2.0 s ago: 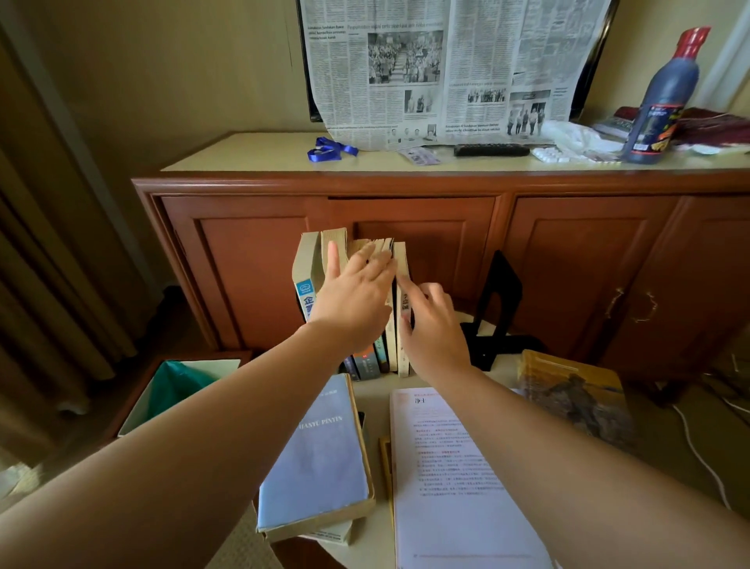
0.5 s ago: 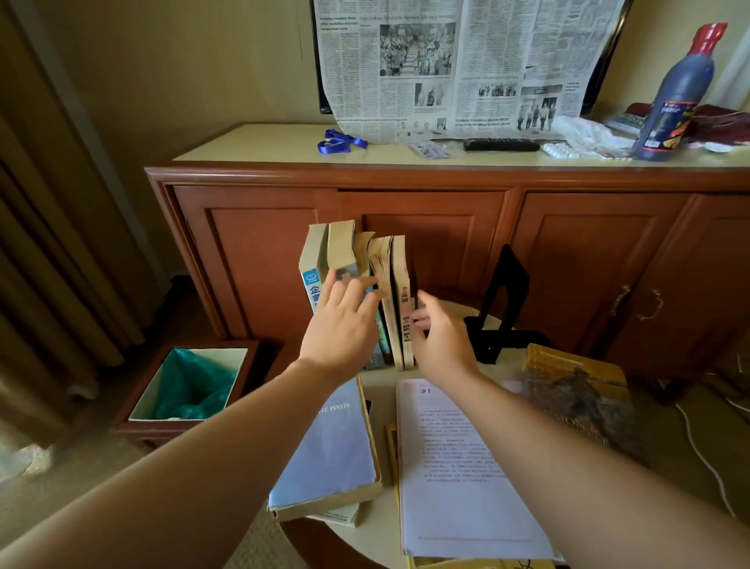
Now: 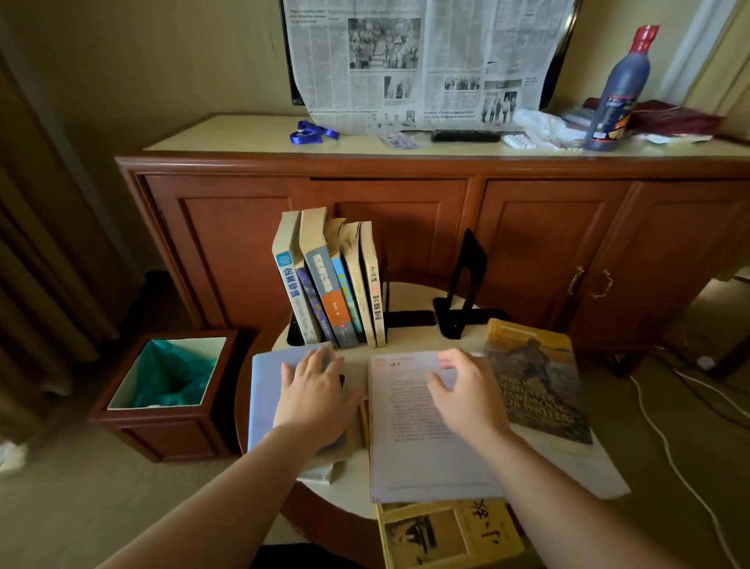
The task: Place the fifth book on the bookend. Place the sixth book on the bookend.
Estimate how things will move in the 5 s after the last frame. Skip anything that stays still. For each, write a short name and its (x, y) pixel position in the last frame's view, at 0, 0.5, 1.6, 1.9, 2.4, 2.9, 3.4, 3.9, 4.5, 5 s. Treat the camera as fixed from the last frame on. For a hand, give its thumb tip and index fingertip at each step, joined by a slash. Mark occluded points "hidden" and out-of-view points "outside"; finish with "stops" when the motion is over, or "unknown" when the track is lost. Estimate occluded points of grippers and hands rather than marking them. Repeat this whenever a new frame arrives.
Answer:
Simon & Schuster hardcover handbook: (536, 380) (536, 380) (553, 384) (518, 380) (331, 382) (298, 403) (301, 397) stops
row of worn paperbacks: (334, 282) (334, 282) (334, 282) (334, 282) (334, 282) (334, 282) (322, 270) (324, 270) (322, 269) (328, 274)
left hand: (358, 377)/(344, 351) (351, 387)/(347, 372) (338, 388)/(340, 360) (370, 379)/(366, 366) (313, 336)/(313, 366) (285, 358)/(240, 345) (307, 287)/(288, 266) (297, 277)/(301, 269) (293, 256)/(282, 289) (320, 320)/(300, 302)
right hand: (429, 370)/(438, 355) (479, 397)/(498, 377) (552, 383)/(591, 383) (517, 360)/(541, 369) (359, 357)/(364, 376) (346, 340)/(373, 328) (352, 329)/(369, 310) (348, 330)/(366, 306) (349, 336)/(363, 304) (376, 351)/(380, 327)

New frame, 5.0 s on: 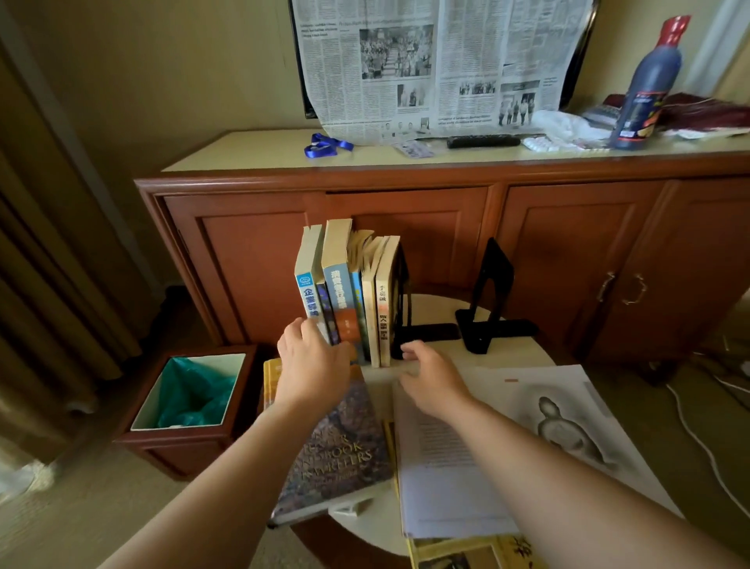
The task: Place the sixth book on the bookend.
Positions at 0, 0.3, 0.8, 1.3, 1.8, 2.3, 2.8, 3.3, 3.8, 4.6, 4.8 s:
orange Chinese paperback: (516, 443) (516, 443) (499, 440) (552, 437) (565, 446) (547, 394) (494, 339) (477, 360) (456, 309) (455, 284) (458, 284)
left hand: (342, 341)/(320, 322) (447, 412)/(432, 377) (430, 390)/(389, 376) (526, 344)/(535, 351) (567, 497)/(560, 440) (518, 375)/(516, 365) (512, 351)/(514, 320) (462, 362)/(471, 338) (353, 311)/(382, 265) (362, 301)/(393, 259) (360, 304)/(384, 275)
right hand: (400, 370)/(402, 344) (516, 422)/(529, 405) (568, 446)/(615, 452) (677, 408)/(629, 443) (611, 445)/(632, 450) (617, 408)/(607, 384) (458, 420)/(498, 321) (483, 390)/(490, 373) (470, 341)/(475, 336) (462, 324)/(478, 339) (467, 326)/(484, 346)

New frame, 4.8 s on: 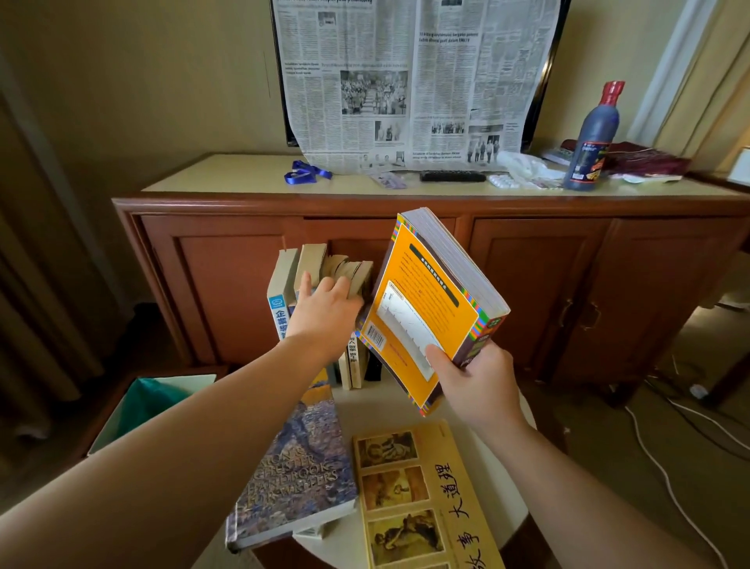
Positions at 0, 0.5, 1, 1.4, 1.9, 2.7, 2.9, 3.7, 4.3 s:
orange Chinese paperback: (427, 310) (475, 342) (442, 341) (417, 307) (401, 278) (362, 303) (362, 305) (362, 313) (371, 318)
left hand: (333, 326)/(358, 300) (373, 378)/(370, 339) (332, 323)/(363, 275) (323, 325)/(351, 302) (345, 324)/(354, 305) (337, 329)/(343, 305) (346, 325)/(345, 296) (348, 334)/(349, 301) (295, 373)/(277, 367)
right hand: (431, 349)/(447, 369) (491, 396)/(501, 375) (445, 376)/(469, 408) (411, 336)/(428, 351) (397, 304)/(409, 308) (350, 328)/(360, 317) (354, 336)/(368, 332) (359, 292)/(360, 264) (342, 383)/(368, 399)

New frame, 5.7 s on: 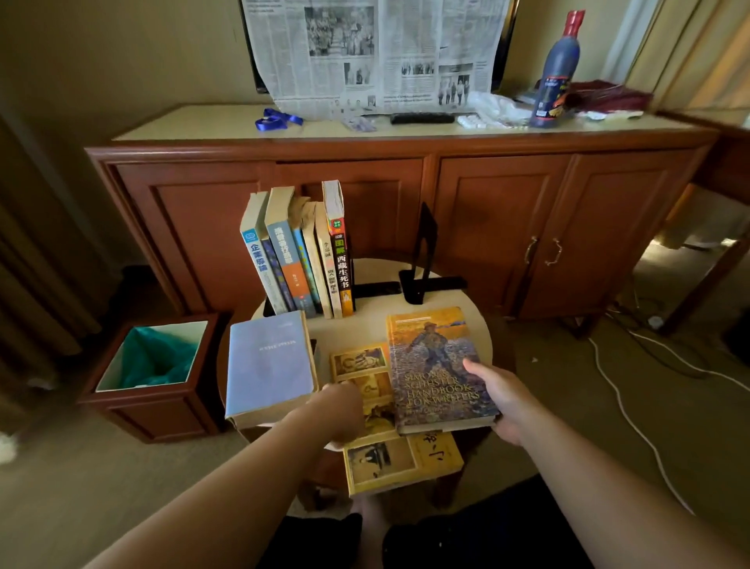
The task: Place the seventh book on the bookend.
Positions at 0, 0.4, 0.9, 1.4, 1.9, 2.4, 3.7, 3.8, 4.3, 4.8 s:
Simon & Schuster hardcover handbook: (439, 370) (446, 366) (430, 363) (423, 410) stops
thick blue-grey book: (271, 366) (271, 366) (276, 365) (292, 368) (382, 319) (436, 347) stops
yellow book with framed pictures: (389, 422) (431, 400) (384, 368) stops
small book with green picture cover: hidden hidden hidden hidden (299, 363) (299, 363) (335, 237) (343, 232) (361, 233) (352, 218)
left hand: (356, 417)/(350, 408) (388, 399)/(378, 378) (284, 353)/(268, 335) (300, 361)/(251, 350) (363, 311)/(345, 304) (367, 339)/(352, 333) (346, 273)/(341, 278) (358, 263)/(354, 269) (317, 239)/(337, 205) (313, 238)/(332, 206)
right hand: (460, 353)/(459, 364) (459, 361)/(466, 368) (400, 351)/(415, 328) (312, 357)/(332, 361) (395, 306)/(404, 324) (431, 322)/(462, 288) (336, 299)/(348, 287) (354, 289)/(357, 282) (371, 268)/(372, 268) (373, 252)/(371, 246)

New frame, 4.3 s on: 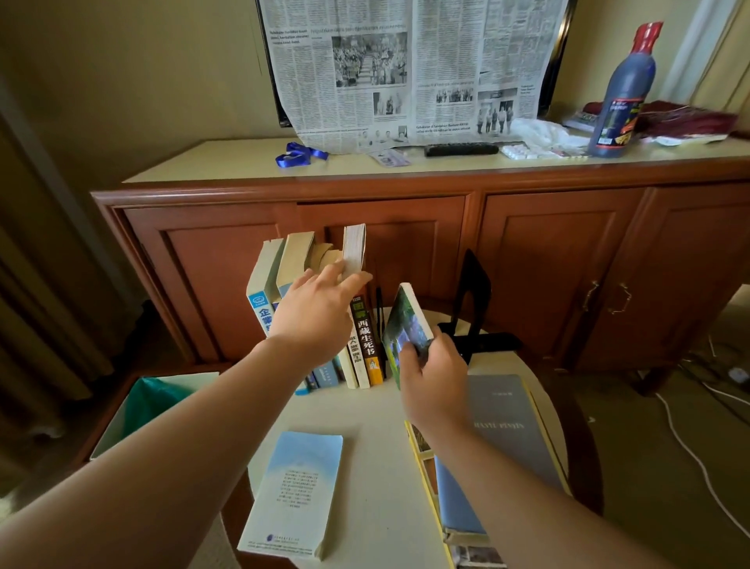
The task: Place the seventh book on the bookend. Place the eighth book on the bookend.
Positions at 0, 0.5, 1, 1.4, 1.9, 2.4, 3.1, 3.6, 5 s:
small book with green picture cover: (409, 331) (397, 311) (380, 306) (402, 299) (372, 321) (380, 336) (381, 326) (379, 334) hidden
small light blue and white paperback: (295, 493) (295, 493) (295, 493) (295, 493) (295, 493) (295, 493) (295, 493) (294, 506) (374, 408)
left hand: (342, 303)/(367, 260) (337, 301)/(361, 261) (340, 304)/(358, 260) (338, 306)/(357, 261) (338, 305)/(357, 261) (352, 296)/(365, 253) (324, 316)/(360, 254) (331, 466)/(267, 440) (348, 352)/(342, 330)
right hand: (409, 341)/(411, 339) (415, 325)/(411, 314) (402, 317)/(407, 317) (417, 312)/(423, 310) (381, 325)/(379, 302) (381, 331)/(378, 318) (384, 339)/(378, 331) (375, 393)/(385, 380) (380, 403)/(382, 399)

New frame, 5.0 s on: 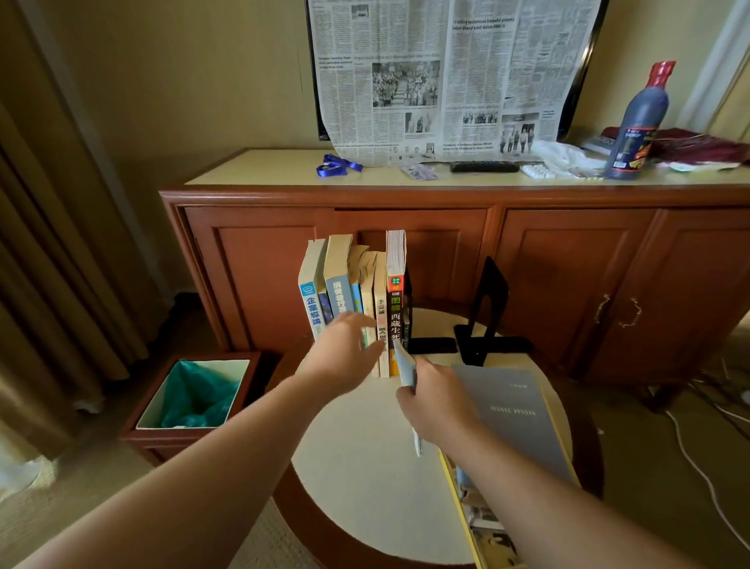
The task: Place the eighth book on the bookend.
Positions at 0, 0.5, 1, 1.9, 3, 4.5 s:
thick blue-grey book: (511, 425) (511, 425) (511, 425) (511, 425) (511, 425) (504, 440)
small light blue and white paperback: (407, 381) (414, 360) (414, 307) (387, 324) (387, 332) (387, 332)
left hand: (382, 338)/(376, 319) (378, 311)/(387, 289) (368, 307)/(390, 282) (368, 301)/(380, 261) (344, 336)/(295, 292) (480, 408)/(468, 434)
right hand: (407, 383)/(409, 380) (424, 353)/(433, 367) (422, 323)/(434, 336) (381, 321)/(382, 292) (386, 329)/(421, 273) (517, 413)/(534, 433)

